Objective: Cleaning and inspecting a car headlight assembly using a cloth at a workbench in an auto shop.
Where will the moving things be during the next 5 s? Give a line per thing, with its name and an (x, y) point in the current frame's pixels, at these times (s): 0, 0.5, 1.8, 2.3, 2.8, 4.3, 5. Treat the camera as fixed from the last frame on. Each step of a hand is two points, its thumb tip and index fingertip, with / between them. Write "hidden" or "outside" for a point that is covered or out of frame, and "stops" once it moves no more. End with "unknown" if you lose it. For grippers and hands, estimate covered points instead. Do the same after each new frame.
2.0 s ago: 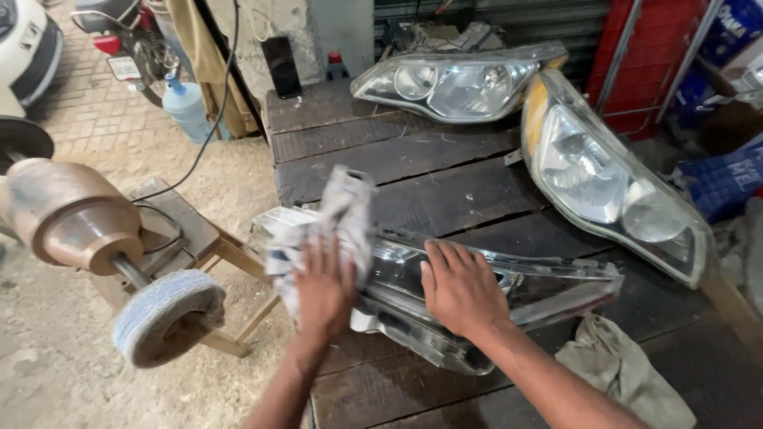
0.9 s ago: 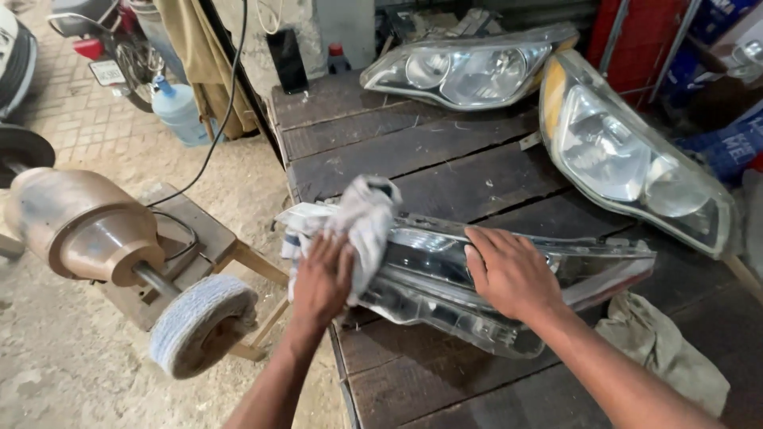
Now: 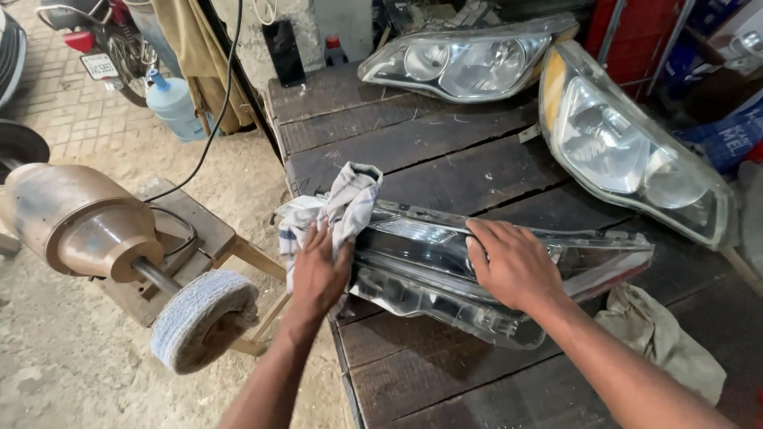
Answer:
slim dark headlight assembly: (457, 266) (457, 265) (454, 265) (458, 265) (454, 260) (469, 266) (495, 267)
white cloth with blue stripes: (331, 222) (358, 228) (345, 234) (427, 257) (424, 236) (422, 240) (508, 254)
left hand: (355, 243)/(339, 226) (377, 253)/(368, 234) (357, 263)/(353, 236) (461, 302)/(457, 257) (456, 274)/(453, 235) (456, 276)/(434, 235) (535, 268)/(525, 240)
right hand: (469, 244)/(470, 227) (468, 243)/(468, 225) (467, 243)/(467, 225) (463, 249)/(479, 254) (473, 250)/(496, 278) (483, 241)/(487, 235) (542, 332)/(526, 252)

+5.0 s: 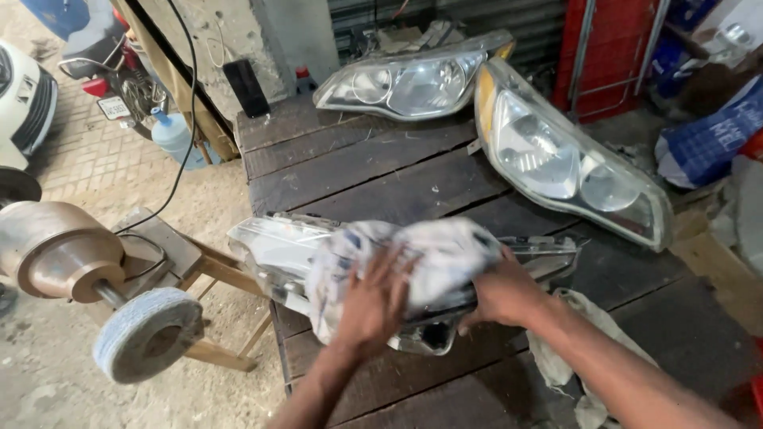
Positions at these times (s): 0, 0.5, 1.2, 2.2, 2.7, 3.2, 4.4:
slim dark headlight assembly: (403, 278) (411, 274) (410, 270) (382, 277) (367, 279) (376, 278) (388, 274)
white cloth with blue stripes: (396, 265) (409, 260) (443, 282) (439, 289) (421, 297) (436, 284) (450, 291)
left hand: (410, 277)/(421, 251) (428, 280)/(432, 247) (478, 307)/(470, 274) (371, 260)/(377, 237) (376, 268)/(378, 236) stops
right hand: (460, 339)/(447, 262) (455, 335)/(456, 258) (453, 284)/(466, 247) (449, 281)/(469, 256) (432, 289)/(439, 263) (445, 266)/(457, 249) (468, 293)/(480, 260)

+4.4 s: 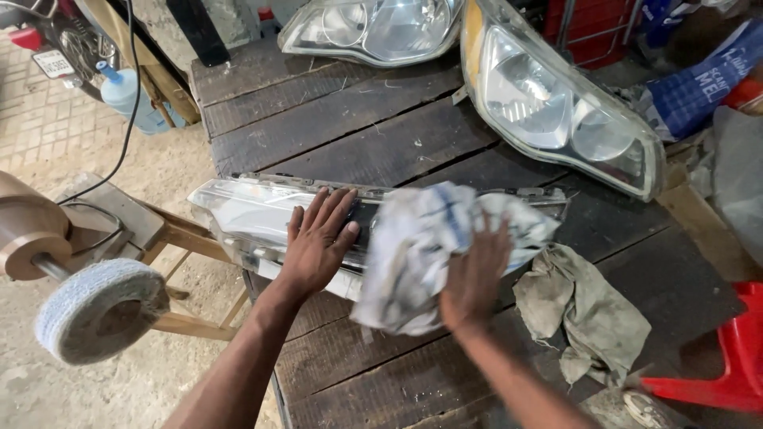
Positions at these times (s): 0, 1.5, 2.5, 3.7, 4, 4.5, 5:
slim dark headlight assembly: (370, 232) (361, 236) (357, 237) (376, 238) (378, 240) (371, 245) (318, 274)
white cloth with blue stripes: (438, 248) (424, 254) (409, 244) (524, 209) (513, 219) (406, 311) (353, 290)
left hand: (355, 224)/(356, 192) (360, 224)/(355, 192) (338, 208)/(351, 193) (347, 202)/(361, 189) (353, 202)/(358, 188) (345, 203)/(352, 192) (305, 275)/(321, 270)
right hand: (456, 250)/(469, 213) (419, 245)/(421, 207) (389, 220)/(405, 202) (555, 201)/(566, 188) (547, 218)/(542, 223) (447, 278)/(456, 305) (404, 271)/(395, 242)

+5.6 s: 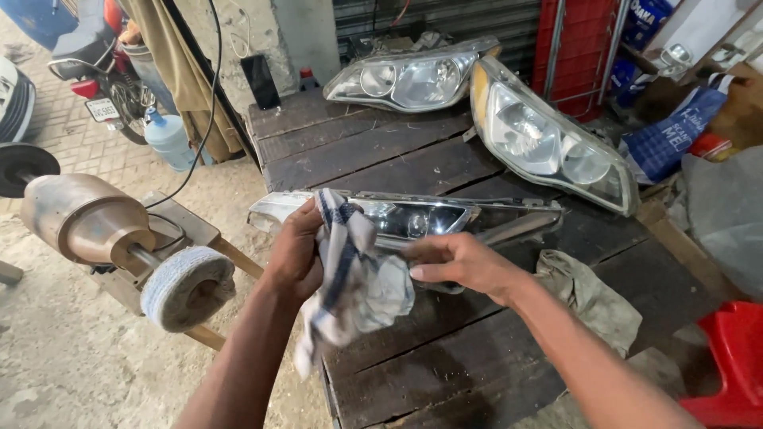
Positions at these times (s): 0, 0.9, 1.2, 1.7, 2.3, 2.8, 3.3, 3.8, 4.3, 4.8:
slim dark headlight assembly: (399, 231) (399, 231) (399, 231) (399, 231) (388, 233) (394, 227) (398, 230) (398, 221) (385, 228) (379, 231)
white cloth with blue stripes: (352, 276) (426, 309) (376, 304) (385, 350) (286, 261) (275, 309) (286, 263) (293, 204) (242, 213) (233, 222)
left hand: (334, 205)/(343, 205) (360, 260)/(373, 265) (337, 248)/(352, 261) (307, 286)/(371, 303) (308, 268)/(286, 262) (279, 296)/(259, 294) (285, 255)/(279, 248) (332, 225)/(343, 193) (263, 205)/(261, 197) (239, 207)/(243, 202)
right hand: (409, 275)/(399, 255) (413, 234)/(402, 250) (380, 264)/(397, 216) (373, 282)/(362, 299) (403, 215)/(407, 198) (399, 222)/(403, 202) (397, 226)/(403, 205) (398, 226)/(403, 208) (406, 238)/(406, 214) (408, 244)/(408, 219)

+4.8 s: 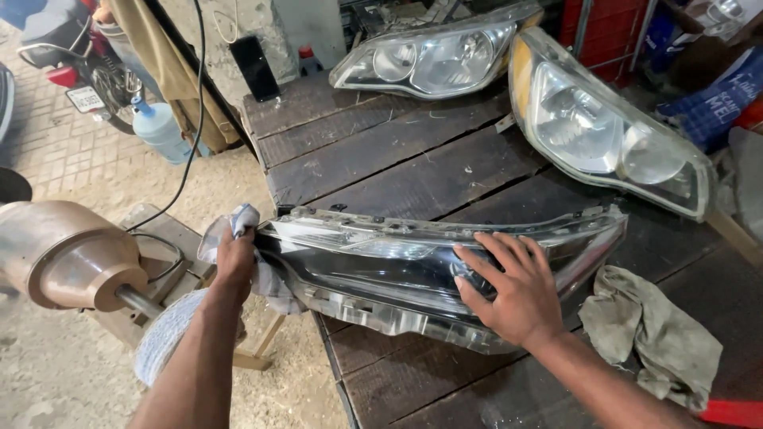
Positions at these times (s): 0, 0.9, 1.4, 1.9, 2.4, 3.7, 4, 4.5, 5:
slim dark headlight assembly: (429, 278) (414, 294) (434, 293) (438, 304) (438, 282) (476, 328) (466, 341) (448, 317) (477, 306)
white cloth with blue stripes: (242, 250) (236, 236) (232, 230) (264, 233) (501, 329) (566, 313) (595, 310) (747, 264) (649, 288)
left hand: (248, 232)/(251, 224) (230, 219)/(229, 205) (262, 231)/(268, 219) (336, 252)/(343, 219) (488, 296)/(501, 294) (487, 284)/(464, 259) (465, 298)/(436, 267) (454, 273)/(420, 262) (486, 263)/(452, 249)
right hand: (462, 285)/(458, 251) (475, 306)/(487, 270) (479, 294)/(484, 255) (482, 300)/(487, 261) (491, 310)/(502, 260) (610, 232)/(590, 235) (660, 227)/(635, 221) outside (625, 281)/(629, 228)

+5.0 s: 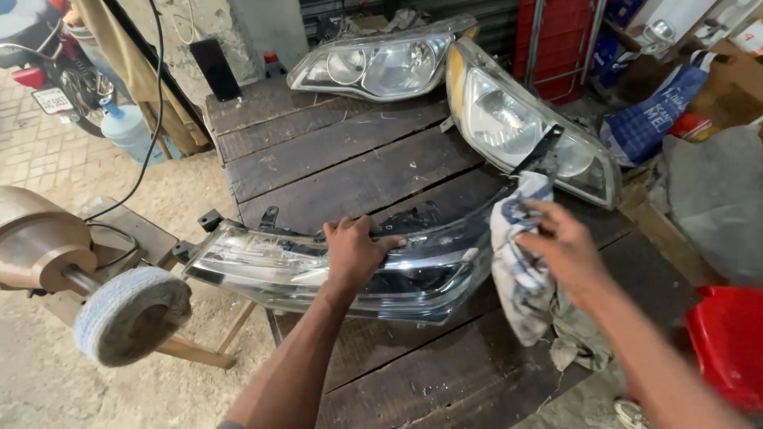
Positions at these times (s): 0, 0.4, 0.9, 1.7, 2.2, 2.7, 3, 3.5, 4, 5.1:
white cloth with blue stripes: (525, 256) (521, 214) (511, 232) (533, 225) (551, 209) (553, 209) (532, 221) (541, 194) (537, 195) (494, 327)
left hand: (404, 244)/(376, 233) (387, 246)/(375, 234) (392, 247)/(382, 233) (391, 248)/(382, 235) (395, 247)/(384, 236) (397, 245)/(383, 236) (396, 244)/(384, 236) (398, 243)/(385, 235) (396, 246)/(384, 237) (405, 242)/(397, 232)
right hand: (503, 250)/(512, 208) (484, 241)/(487, 217) (464, 274)/(466, 244) (501, 238)/(510, 210) (531, 211)/(530, 196) (513, 222)/(515, 205) (485, 229)/(506, 220) (508, 216)/(509, 206) (504, 215)/(502, 198) (524, 257)/(500, 251)

